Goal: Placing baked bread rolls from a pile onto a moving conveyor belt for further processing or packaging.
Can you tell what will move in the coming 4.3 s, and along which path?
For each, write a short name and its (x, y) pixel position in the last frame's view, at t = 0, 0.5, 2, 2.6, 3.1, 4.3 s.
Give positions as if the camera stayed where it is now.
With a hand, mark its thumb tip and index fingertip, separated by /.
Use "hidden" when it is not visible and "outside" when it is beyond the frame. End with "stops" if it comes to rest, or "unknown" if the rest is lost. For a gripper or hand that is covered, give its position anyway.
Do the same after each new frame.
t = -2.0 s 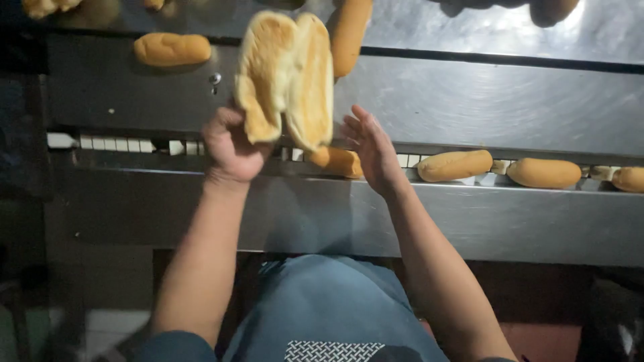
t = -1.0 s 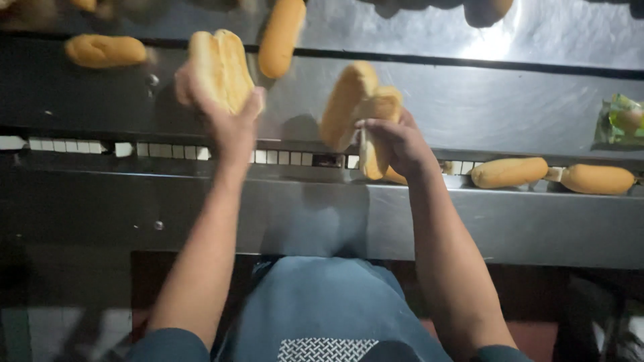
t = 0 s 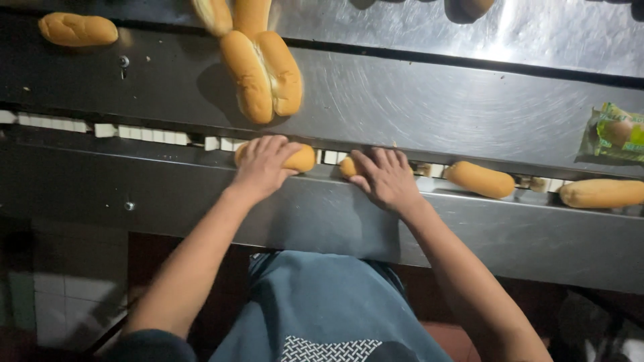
golden bread roll: (277, 156) (467, 175) (467, 175) (467, 175) hidden hidden
golden bread roll: (367, 168) (440, 173) (440, 173) hidden hidden hidden
golden bread roll: (247, 77) (255, 102) (213, 143) stops
golden bread roll: (212, 14) (212, 14) (173, 40) (80, 136) (122, 150) (365, 182)
golden bread roll: (252, 14) (252, 14) (246, 23) (218, 133) (262, 157) (445, 201)
golden bread roll: hidden hidden hidden hidden (304, 57) (207, 149)
golden bread roll: hidden hidden hidden hidden (95, 37) (33, 68)
golden bread roll: hidden hidden hidden hidden (134, 32) (74, 56)
left hand: (294, 175)/(298, 148) (263, 81)/(230, 86) (236, 74)/(200, 42) (133, 136)/(135, 126) (176, 125)/(160, 126) (4, 78)/(24, 26)
right hand: (351, 180)/(355, 152) (372, 135)/(378, 117) (260, 71)/(274, 26) (274, 167)/(269, 129) (312, 166)/(305, 145) (215, 160)/(209, 135)

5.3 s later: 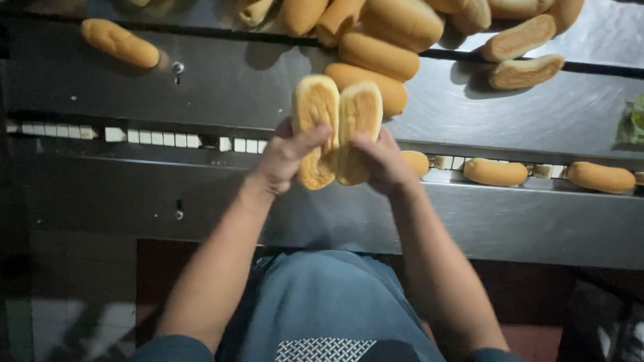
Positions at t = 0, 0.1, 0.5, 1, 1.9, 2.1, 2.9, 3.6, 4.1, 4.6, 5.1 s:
golden bread roll: (316, 131) (324, 134) (220, 131) (315, 160) (457, 170) (457, 170) (457, 170) (457, 170) (457, 170) (457, 170) hidden
golden bread roll: (358, 131) (365, 137) (410, 134) (420, 173) outside outside outside outside hidden hidden hidden
slim bread roll: (526, 71) (526, 71) (526, 71) (526, 71) (498, 112) (433, 143) outside stops
large bread roll: (401, 20) (401, 20) (401, 20) (401, 20) (376, 46) (373, 53) (341, 104) (367, 80) stops
golden bread roll: (378, 55) (378, 55) (378, 55) (378, 55) (384, 81) (375, 83) (427, 109) (546, 122) (401, 161) (526, 157) (526, 157)
golden bread roll: (368, 85) (368, 85) (368, 85) (368, 85) (388, 114) (378, 114) (484, 113) (613, 114) (507, 168) outside outside
slim bread roll: (519, 37) (519, 37) (519, 37) (519, 37) (519, 37) (519, 37) (519, 37) (519, 37) (519, 37) (519, 37) (496, 90)
left hand: (342, 133)/(333, 111) (342, 126)/(334, 111) (188, 104)/(215, 94) (317, 174)/(319, 151) (377, 134)/(383, 104) (361, 127)/(368, 103) (343, 88)/(360, 57) (487, 122)/(465, 104) (366, 172)/(353, 149) (416, 164)/(421, 138) (384, 112)/(378, 72)
right hand: (347, 135)/(344, 119) (359, 126)/(352, 129) (417, 113)/(399, 99) (395, 183)/(395, 158) (487, 112)/(486, 97) (425, 156)/(419, 135) (434, 114)/(428, 98) (479, 112)/(466, 105) (432, 187)/(431, 159) (516, 122)/(530, 94) (489, 109)/(499, 93)

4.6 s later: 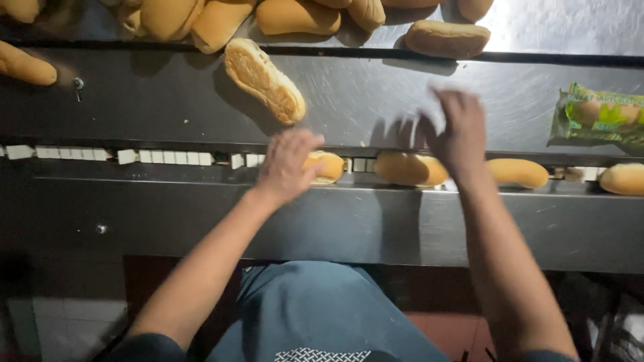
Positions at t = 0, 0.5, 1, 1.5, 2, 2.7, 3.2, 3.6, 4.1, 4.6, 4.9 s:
large bread roll: (265, 81) (243, 84) (163, 161) (229, 162) (500, 168) stops
slim bread roll: (447, 38) (396, 85) (270, 170) (318, 158) (416, 118) (416, 118) (416, 118) (416, 118) hidden hidden hidden
golden bread roll: (298, 17) (298, 17) (298, 17) (298, 17) (298, 9) (153, 99) (214, 169) (295, 166) stops
golden bread roll: hidden hidden hidden hidden hidden (321, 94) (321, 94) (333, 91) (211, 125) (175, 164) (203, 161)
golden bread roll: hidden hidden hidden outside outside (427, 94) (303, 170) (413, 174) stops
golden bread roll: hidden hidden hidden hidden hidden (390, 25) (390, 25) (385, 18) (354, 105) (259, 173) (293, 168)
left hand: (325, 167)/(324, 141) (278, 117)/(266, 74) (153, 165)/(136, 137) (250, 172)/(238, 150) (324, 32)/outside (128, 84)/(126, 108) (254, 176)/(251, 151) (340, 115)/(337, 71) (221, 139)/(208, 109) (181, 175)/(183, 155) (236, 130)/(229, 103)
right hand: (422, 119)/(428, 89) (387, 107)/(404, 88) (309, 175)/(305, 151) (365, 164)/(367, 153) (433, 89)/(462, 68) (430, 126)/(453, 109) (345, 184)/(337, 163) (388, 61)/(394, 14) (363, 139)/(367, 114) (284, 182)/(276, 164) (358, 108)/(363, 76)

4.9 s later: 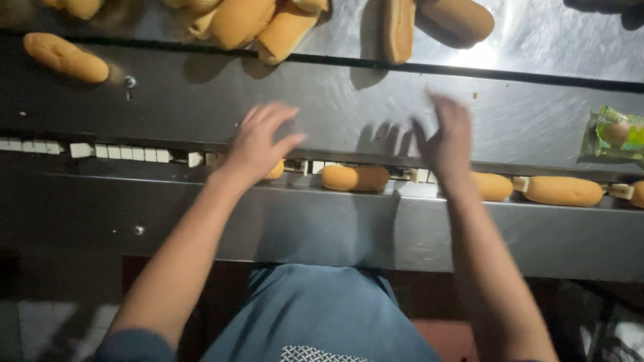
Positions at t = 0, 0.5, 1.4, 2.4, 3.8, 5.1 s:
golden bread roll: (399, 29) (385, 43) (204, 167) (316, 174) stops
golden bread roll: (458, 17) (430, 44) (302, 168) (398, 182) (398, 182) hidden
golden bread roll: hidden hidden hidden (227, 136) (262, 173) (262, 173)
golden bread roll: hidden hidden hidden (377, 86) (375, 175) (375, 175)
golden bread roll: hidden hidden hidden outside (432, 14) (560, 179)
wrinkled bread roll: (65, 57) (65, 57) (65, 57) (65, 57) (50, 47) (458, 186)
left hand: (302, 139)/(297, 113) (389, 88)/(400, 62) (173, 160)/(155, 154) (197, 145)/(205, 141) (116, 55)/(86, 53) (195, 106)/(187, 78)
right hand: (416, 123)/(426, 93) (446, 54)/(453, 43) (304, 190)/(303, 165) (372, 114)/(383, 103) (451, 22)/(466, 10) (310, 114)/(312, 91)

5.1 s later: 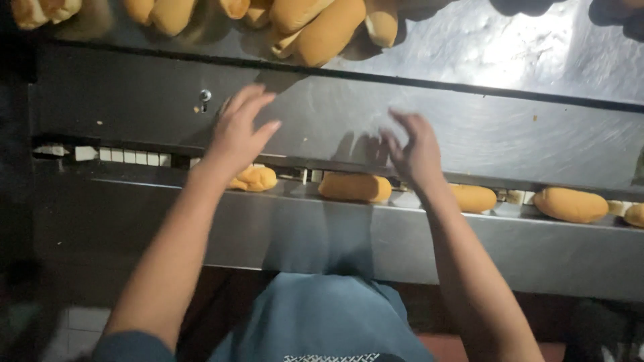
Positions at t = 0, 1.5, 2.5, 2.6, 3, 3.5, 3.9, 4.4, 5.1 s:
golden bread roll: hidden (196, 186) (355, 187) stops
golden bread roll: hidden (299, 195) (468, 194) (468, 194) (468, 194) (468, 194) (468, 194) hidden hidden
golden bread roll: hidden (307, 93) (334, 88) (351, 108) (209, 201) (230, 190) (287, 165) stops
plump bread roll: hidden (349, 84) (409, 63) (407, 59) (352, 174) (325, 193) (377, 180) stops
golden bread roll: hidden (210, 82) (210, 82) (210, 82) (210, 82) (210, 82) (210, 82) (193, 136) (195, 163)
golden bread roll: hidden (237, 64) (237, 64) (237, 64) (237, 64) (237, 64) (237, 64) (229, 131) (305, 170)
left hand: (276, 123)/(272, 97) (209, 193)/(207, 165) (333, 112)/(306, 71) (342, 128)/(321, 93) (213, 209)/(200, 167) (226, 182)/(243, 166) (222, 95)/(176, 86) (202, 142)/(178, 133) (208, 182)/(187, 146)
right hand: (385, 134)/(389, 112) (334, 197)/(321, 173) (400, 93)/(433, 58) (403, 89)/(422, 59) (359, 195)/(365, 164) (345, 200)/(338, 177) (362, 144)/(357, 123) (305, 52)/(304, 30) (304, 194)/(313, 157)

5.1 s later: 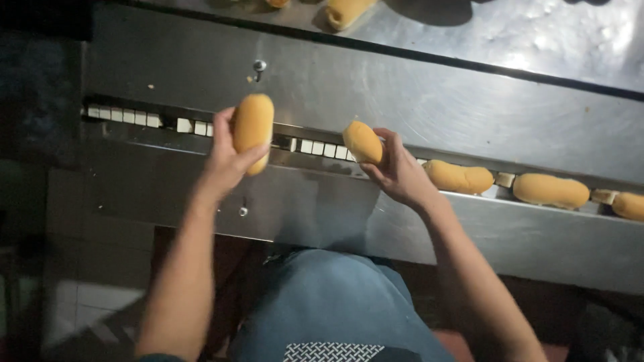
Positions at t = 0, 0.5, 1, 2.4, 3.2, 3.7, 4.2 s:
golden bread roll: (254, 131) (319, 155) (404, 149) hidden hidden hidden hidden
golden bread roll: (364, 144) (416, 167) (495, 160) hidden hidden hidden hidden
golden bread roll: hidden hidden hidden (471, 40) (292, 146) (360, 157) (360, 157)
golden bread roll: hidden hidden hidden (498, 11) (394, 162) (449, 171) (449, 171)
left hand: (267, 150)/(245, 113) (331, 168)/(330, 141) (420, 108)/(421, 87) (430, 61)/(417, 22) (284, 164)/(282, 137) (381, 126)/(376, 95) (496, 16)/outside
right hand: (358, 170)/(369, 133) (414, 175)/(416, 147) unknown

